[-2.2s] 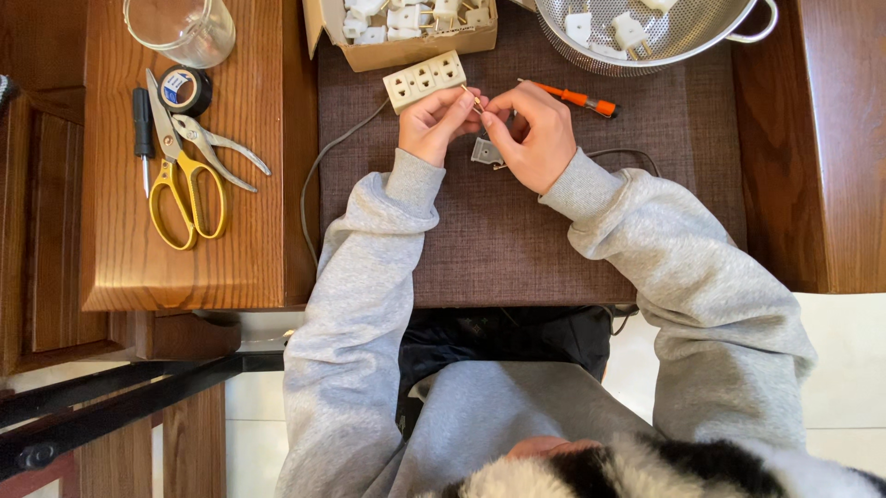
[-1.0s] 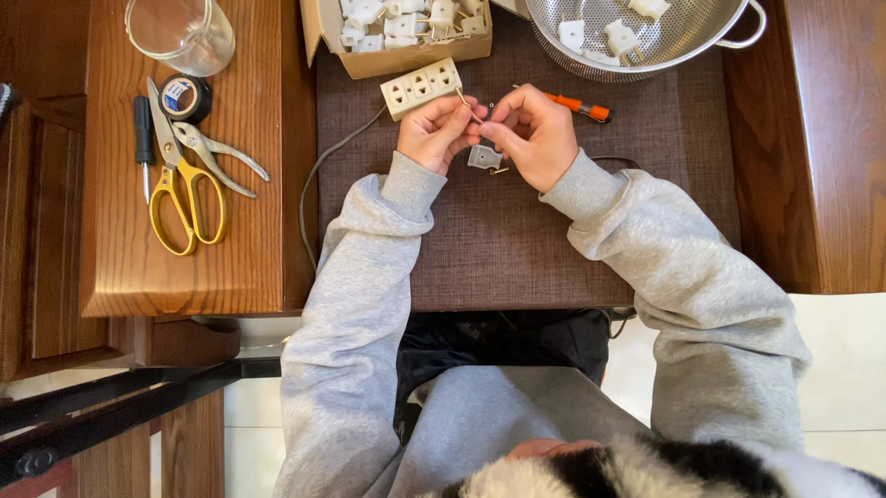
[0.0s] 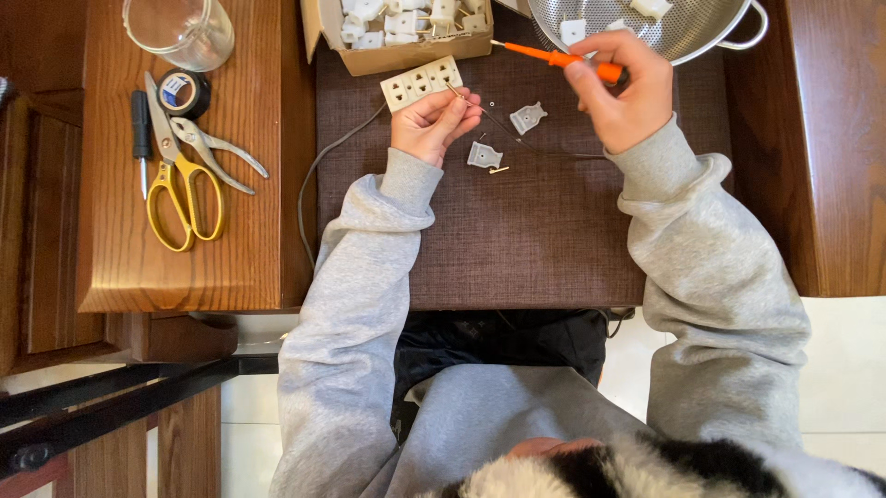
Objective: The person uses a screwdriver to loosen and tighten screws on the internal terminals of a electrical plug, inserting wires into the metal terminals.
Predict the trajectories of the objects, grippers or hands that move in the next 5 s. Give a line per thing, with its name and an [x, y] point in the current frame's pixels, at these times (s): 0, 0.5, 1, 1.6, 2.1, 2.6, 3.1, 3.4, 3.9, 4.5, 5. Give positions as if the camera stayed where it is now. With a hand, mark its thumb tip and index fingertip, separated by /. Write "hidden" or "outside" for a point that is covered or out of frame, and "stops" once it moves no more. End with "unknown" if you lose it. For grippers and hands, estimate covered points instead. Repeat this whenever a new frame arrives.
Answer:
orange screwdriver: [556, 58] [548, 89] [542, 96] [538, 94] [540, 97] [540, 105] [539, 115] [538, 117] [538, 115] [542, 88] [541, 97]
right hand: [573, 61]/[574, 52] [570, 79]/[570, 80] [559, 86]/[563, 88] [549, 93]/[550, 88] [558, 95]/[562, 88] [530, 110]/[540, 96] [531, 118]/[538, 112] [532, 119]/[535, 116] [532, 116]/[532, 114] [556, 98]/[551, 83] [500, 143]/[502, 122]

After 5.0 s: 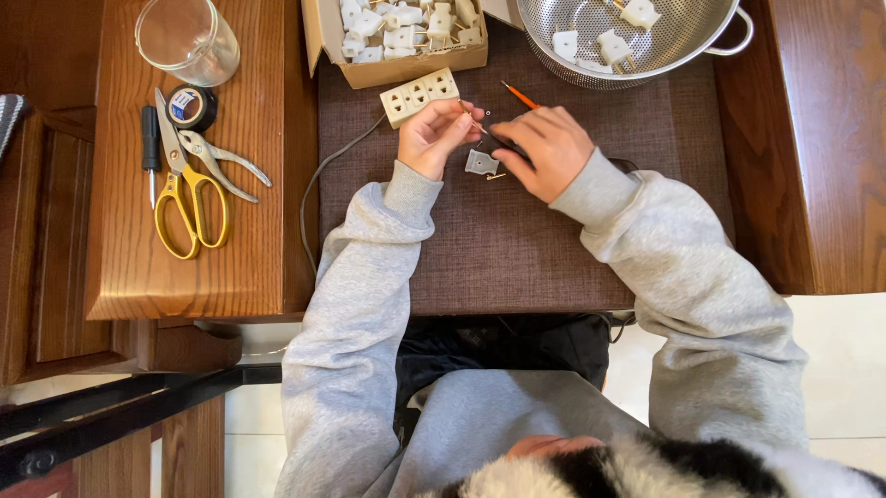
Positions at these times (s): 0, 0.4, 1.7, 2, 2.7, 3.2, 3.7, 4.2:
right hand: [497, 151]/[498, 131] [500, 149]/[497, 137] [501, 148]/[498, 136] [502, 147]/[498, 136] [547, 128]/[559, 117] [545, 102]/[544, 97] [546, 104]/[540, 106] [554, 99]/[545, 97]

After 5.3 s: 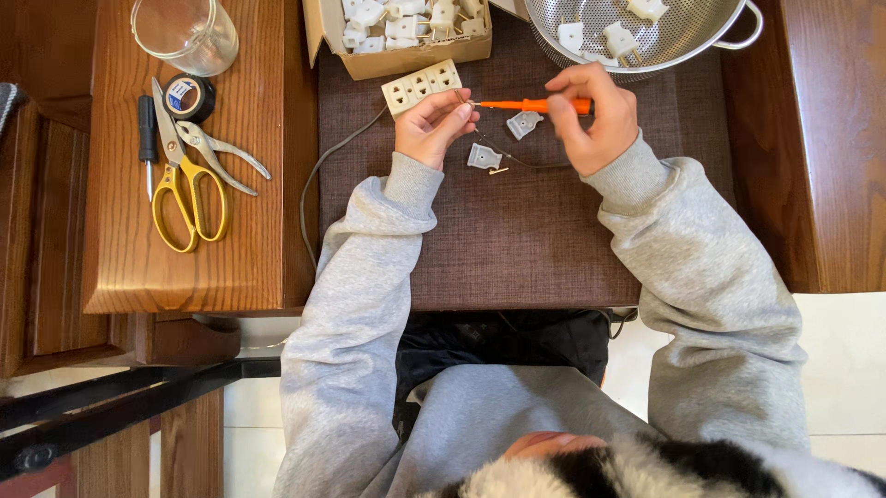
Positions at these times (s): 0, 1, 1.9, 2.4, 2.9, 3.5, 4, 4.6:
orange screwdriver: [533, 105] [544, 88] stops
brass plug pin: [465, 101] [452, 94] [471, 102] [481, 106] [472, 108] [472, 132] [474, 131] hidden
grey cord with stripped wire ends: [480, 134] [489, 137] [494, 144] [509, 135] [508, 135] [507, 136] [511, 131] [508, 139]
left hand: [468, 108]/[467, 97] [458, 105]/[460, 91] [498, 138]/[502, 121] [483, 122]/[491, 113] [478, 123]/[479, 120] [465, 131]/[465, 135] [467, 126]/[471, 114] [509, 146]/[503, 137]
right hand: [557, 95]/[555, 88] [553, 93]/[554, 77] [494, 146]/[496, 145] [519, 120]/[523, 122] [519, 121]/[523, 122] [518, 124]/[521, 124] [522, 115]/[526, 116] [516, 125]/[520, 127]

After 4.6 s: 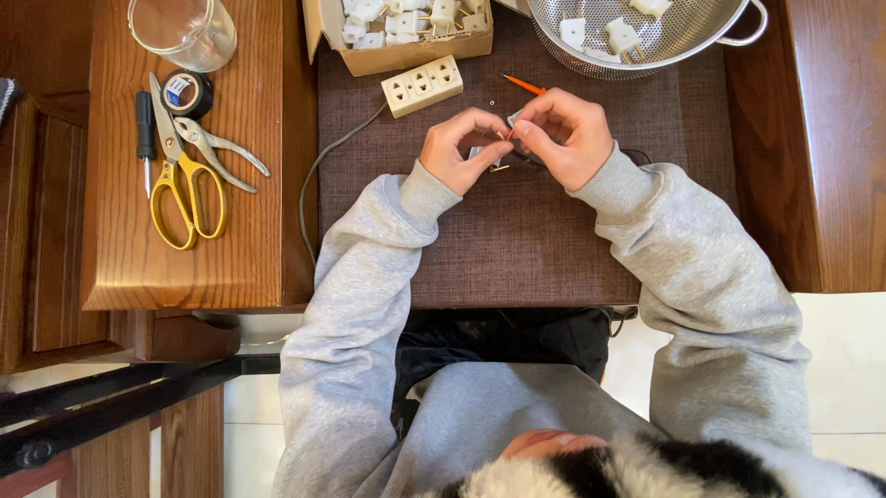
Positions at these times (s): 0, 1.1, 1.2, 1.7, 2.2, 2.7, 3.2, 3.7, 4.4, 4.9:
left hand: [511, 144]/[505, 135] [508, 137]/[507, 133] [509, 139]/[505, 136] [505, 137]/[503, 147] [503, 134]/[503, 141] [508, 140]/[507, 142] [505, 138]/[505, 144] [507, 141]/[507, 144] [508, 140]/[507, 144] [513, 147]/[501, 154]

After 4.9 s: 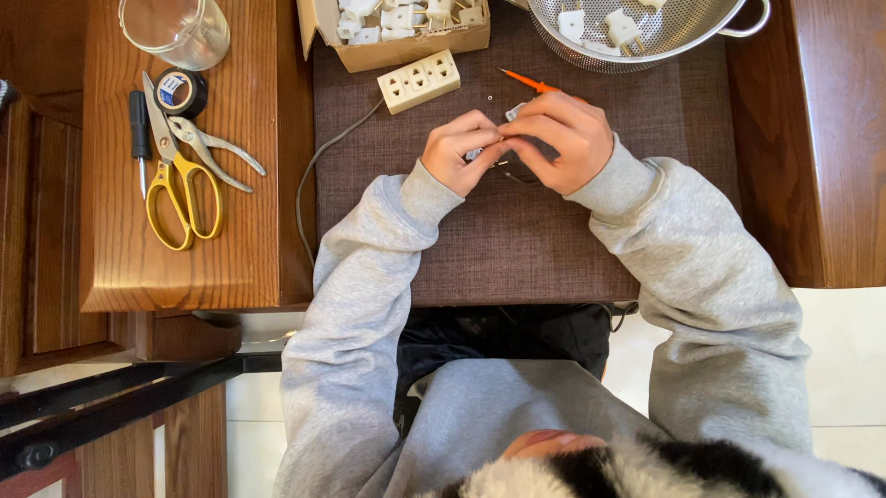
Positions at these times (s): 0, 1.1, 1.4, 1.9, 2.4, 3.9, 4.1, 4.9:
grey cord with stripped wire ends: [503, 137] [505, 132] [505, 136] [509, 135] [509, 135] [509, 129] [487, 123] [494, 129]
left hand: [510, 143]/[497, 150] [499, 131]/[501, 137] [502, 134]/[507, 139] [505, 138]/[510, 137] [506, 139]/[506, 141] [505, 131]/[504, 129] [483, 120]/[481, 115] [486, 120]/[482, 112]
right hand: [507, 134]/[504, 129] [510, 127]/[512, 127] [514, 129]/[515, 129] [516, 128]/[516, 134] [516, 127]/[520, 132] [519, 122]/[522, 127] [491, 140]/[495, 113] [499, 127]/[495, 131]

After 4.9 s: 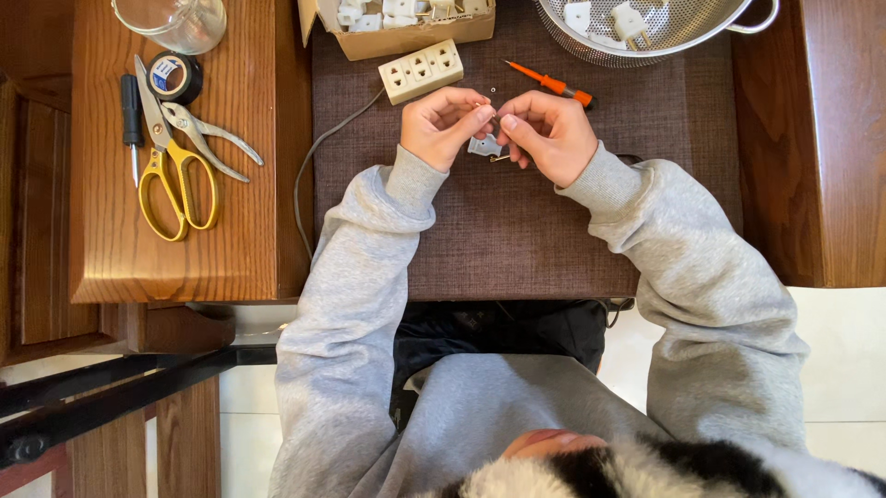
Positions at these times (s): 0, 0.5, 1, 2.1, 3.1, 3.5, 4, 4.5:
brass plug pin: hidden hidden [473, 117] [471, 96] [479, 107] stops
left hand: [489, 112]/[486, 104] [498, 123]/[496, 118] [467, 120]/[472, 108] [473, 105]/[481, 100] [481, 112]/[482, 106] [483, 114]/[484, 107] stops

